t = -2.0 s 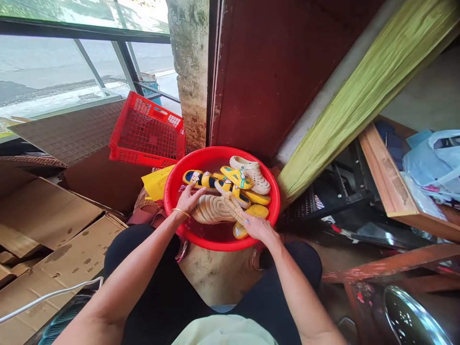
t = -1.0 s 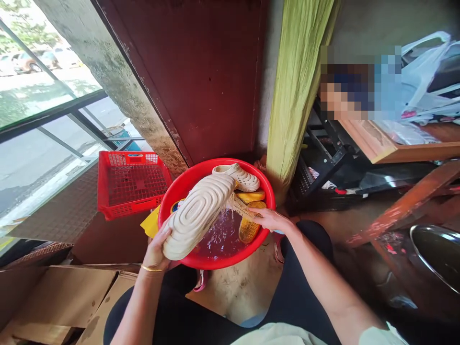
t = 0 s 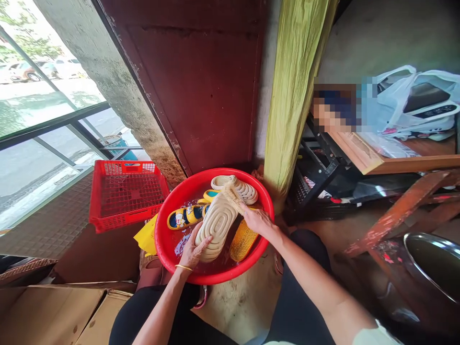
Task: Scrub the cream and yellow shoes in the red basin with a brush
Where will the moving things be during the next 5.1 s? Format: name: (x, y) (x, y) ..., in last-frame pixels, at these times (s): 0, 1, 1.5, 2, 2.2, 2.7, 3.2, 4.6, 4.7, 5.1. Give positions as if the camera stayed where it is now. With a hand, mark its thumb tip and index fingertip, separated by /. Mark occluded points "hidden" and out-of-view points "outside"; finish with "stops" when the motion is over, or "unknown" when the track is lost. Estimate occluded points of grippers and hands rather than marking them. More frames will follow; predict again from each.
scrub brush with blue handle: (236, 200) (234, 225) (236, 210) (228, 219) (246, 210) (251, 219) (245, 222) (256, 215) (260, 211) (266, 187)
cream clog: (217, 224) (209, 238) (212, 236) (216, 236) (212, 231) (213, 235) (205, 232) (217, 226) (219, 221) (225, 194)
left hand: (210, 238)/(202, 224) (220, 243)/(219, 236) (220, 234)/(222, 224) (217, 223)/(221, 221) (224, 240)/(225, 239) (228, 243)/(219, 252) (222, 238)/(220, 245) (220, 230)/(216, 235) (220, 224)/(218, 224) (195, 212)/(191, 200)
right hand: (243, 218)/(238, 205) (248, 240)/(241, 225) (249, 230)/(244, 212) (244, 239)/(237, 220) (254, 224)/(250, 208) (261, 240)/(253, 221) (259, 240)/(251, 223) (249, 231)/(258, 213) (250, 226)/(261, 209) (251, 198)/(267, 186)

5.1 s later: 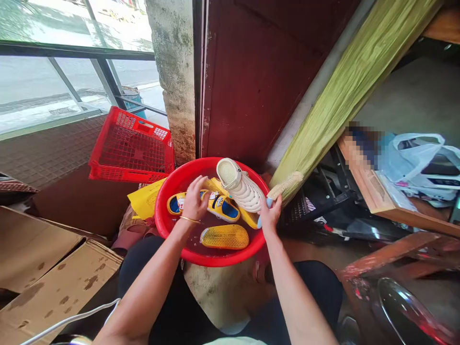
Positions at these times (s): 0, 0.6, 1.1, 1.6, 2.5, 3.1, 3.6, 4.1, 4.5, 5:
scrub brush with blue handle: (279, 194) (237, 197) (216, 191) (219, 182) (225, 197) (228, 209) (234, 216) (228, 224) (228, 219) (226, 216)
yellow sandal with blue insole: (180, 203) (193, 209) (194, 228) (195, 215) (204, 225) (210, 221) (203, 218) (198, 225) (197, 216) (193, 211)
left hand: (209, 193)/(207, 180) (198, 211)/(190, 207) (207, 223)/(202, 204) (198, 213)/(186, 216) (205, 210)/(202, 211) (212, 235)/(204, 207) (213, 217)/(203, 208) (203, 233)/(194, 217) (197, 216)/(190, 204) (187, 202)/(189, 201)
right hand: (263, 198)/(279, 193) (246, 214)/(244, 198) (239, 201)/(228, 187) (236, 190)/(233, 173) (245, 193)/(237, 181) (239, 224)/(236, 211) (245, 232)/(235, 220) (237, 233)/(229, 232) (236, 233)/(228, 219) (234, 236)/(226, 220)

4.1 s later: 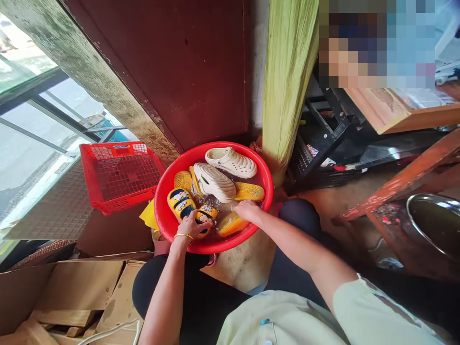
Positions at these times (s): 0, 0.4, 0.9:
scrub brush with blue handle: (229, 207) (224, 204) (218, 203)
yellow sandal with blue insole: (205, 217) (196, 211) (191, 209)
left hand: (209, 224)/(197, 212) (192, 213)/(184, 205) (178, 205)/(182, 202)
right hand: (239, 212)/(234, 213) (235, 214)/(224, 204) (232, 219)/(220, 206)

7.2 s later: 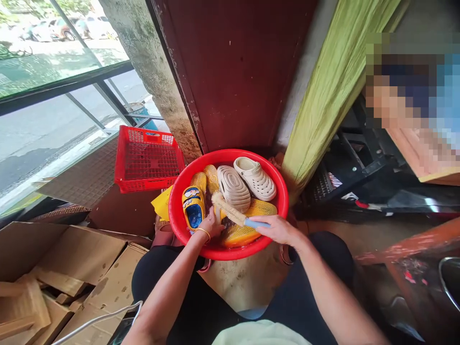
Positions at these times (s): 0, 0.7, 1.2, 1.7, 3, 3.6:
scrub brush with blue handle: (234, 214) (233, 200) (234, 191) (239, 188) (262, 173) (226, 208)
yellow sandal with blue insole: (218, 218) (210, 210) (214, 209) (216, 207) (226, 176) (239, 180)
yellow sandal with blue insole: (193, 209) (193, 209) (193, 209) (193, 209) (193, 209) (203, 219)
left hand: (225, 220)/(218, 209) (204, 210)/(204, 207) (212, 212)/(217, 211) (217, 215)/(221, 212) (231, 184)/(229, 186) (199, 207)/(196, 201)
right hand: (259, 230)/(249, 222) (246, 217)/(239, 208) (247, 214)/(242, 201) (246, 215)/(241, 202) (266, 198)/(265, 186) (246, 225)/(238, 217)

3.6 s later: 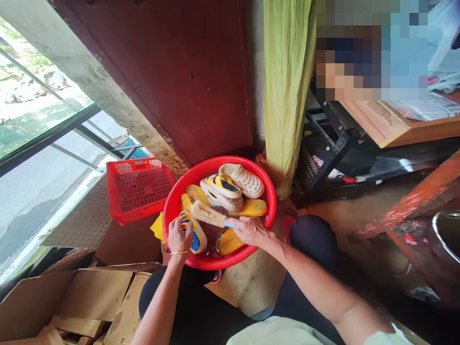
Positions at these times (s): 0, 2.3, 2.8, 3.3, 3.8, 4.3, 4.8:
scrub brush with blue handle: (213, 217) (197, 222) (203, 213) (224, 195) (229, 192) (223, 199) (221, 197)
yellow sandal with blue insole: (193, 234) (197, 220) (195, 224) (197, 225) (211, 220) (213, 217) (216, 216)
left hand: (189, 222)/(185, 217) (183, 219)/(194, 214) (183, 221)/(197, 217) (185, 224)/(198, 222) (200, 218)/(208, 219) (227, 232)/(207, 212) (224, 232)/(211, 212)
right hand: (236, 229)/(227, 222) (223, 243)/(214, 230) (227, 236)/(219, 224) (234, 215)/(230, 204) (234, 215)/(234, 206) (233, 224)/(229, 211) (237, 220)/(232, 209)

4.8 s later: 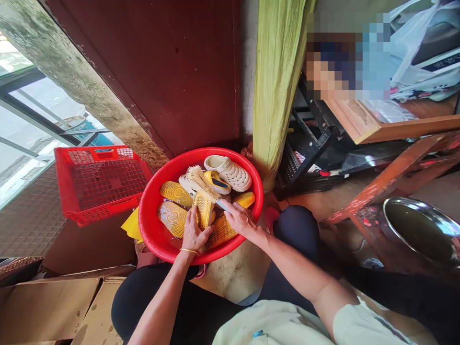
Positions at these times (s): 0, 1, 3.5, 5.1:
scrub brush with blue handle: (208, 190) (212, 191) (187, 237) (201, 232)
yellow sandal with blue insole: (203, 210) (204, 210) (163, 207) hidden
left hand: (212, 226)/(196, 205) (213, 224)/(197, 207) (159, 205)/(176, 198) unknown
right hand: (226, 213)/(220, 201) (226, 215)/(221, 202) (220, 254)/(208, 241) (223, 246)/(216, 244)

